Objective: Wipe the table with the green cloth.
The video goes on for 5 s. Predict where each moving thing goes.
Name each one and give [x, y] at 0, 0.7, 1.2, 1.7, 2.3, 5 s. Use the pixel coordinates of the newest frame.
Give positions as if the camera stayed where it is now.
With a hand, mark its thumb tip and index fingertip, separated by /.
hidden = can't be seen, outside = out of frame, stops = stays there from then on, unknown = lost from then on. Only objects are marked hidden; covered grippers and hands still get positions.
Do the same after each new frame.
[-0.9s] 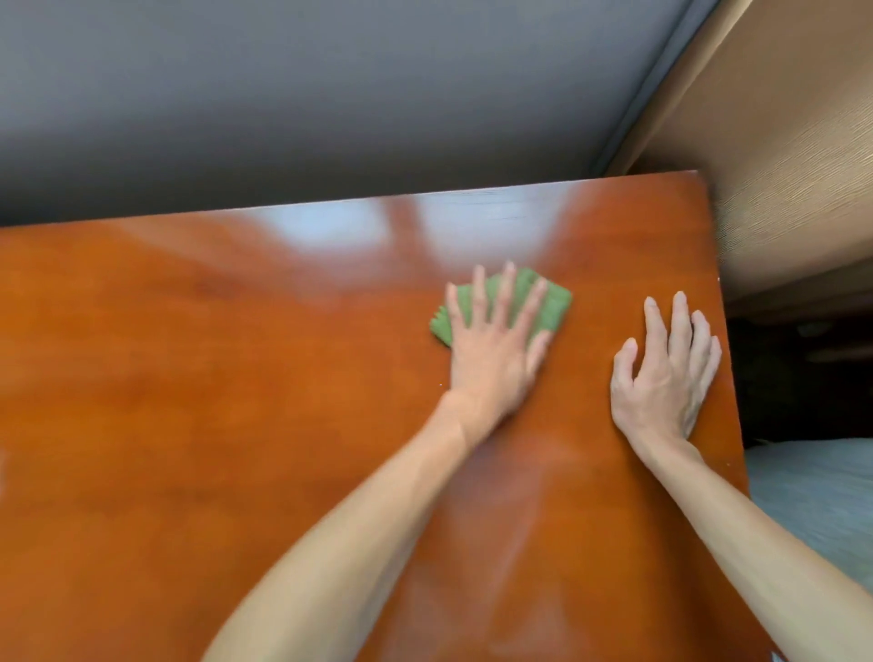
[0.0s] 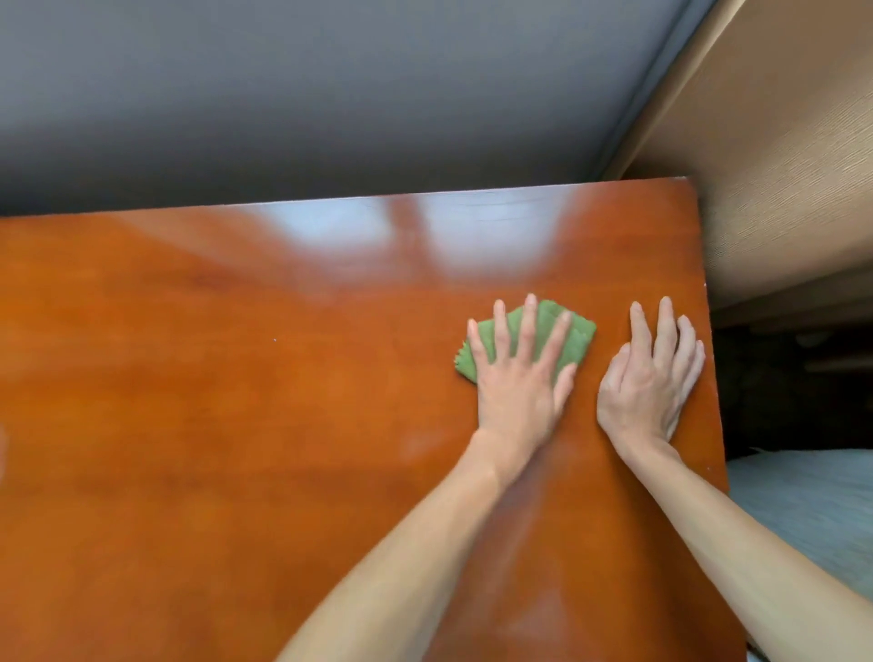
green cloth: [525, 341] [225, 323] [529, 339] [354, 371] [551, 210] hidden
left hand: [564, 366]/[553, 316] [258, 300]/[222, 282] [570, 358]/[554, 311] [383, 353]/[365, 330] [601, 201]/[576, 164] unknown
right hand: [629, 345]/[644, 306] [631, 345]/[645, 307] [634, 345]/[646, 310] [627, 349]/[642, 313] [711, 361]/[703, 345] unknown

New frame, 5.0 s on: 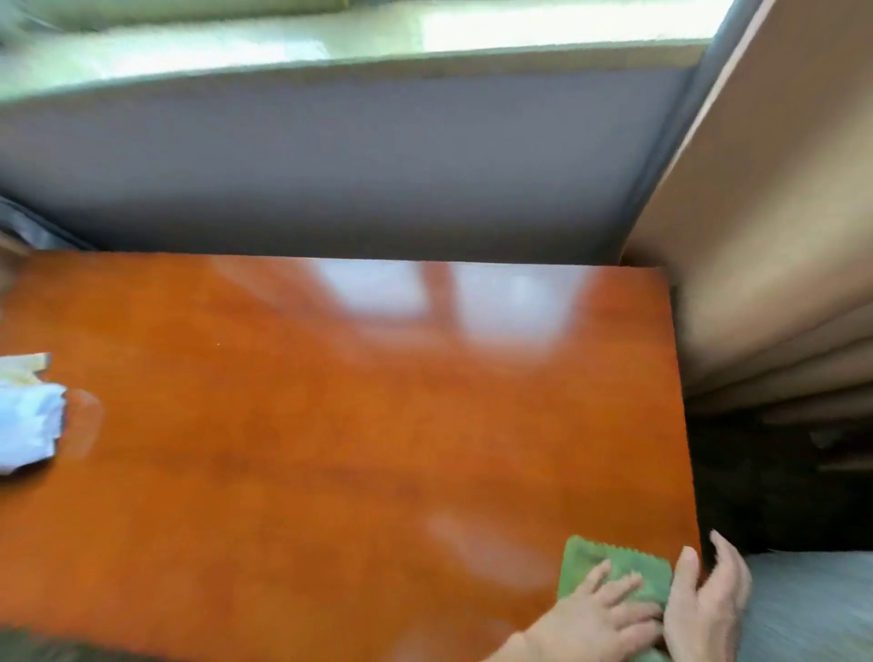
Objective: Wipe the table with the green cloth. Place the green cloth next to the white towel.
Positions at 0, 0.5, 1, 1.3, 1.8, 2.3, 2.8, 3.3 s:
green cloth: hidden hidden hidden [194, 361] [230, 208] [83, 372] [79, 355] [5, 366]
stained white towel: [23, 416] [23, 416] [23, 416] [23, 416] [7, 422] [20, 365] [54, 275] outside

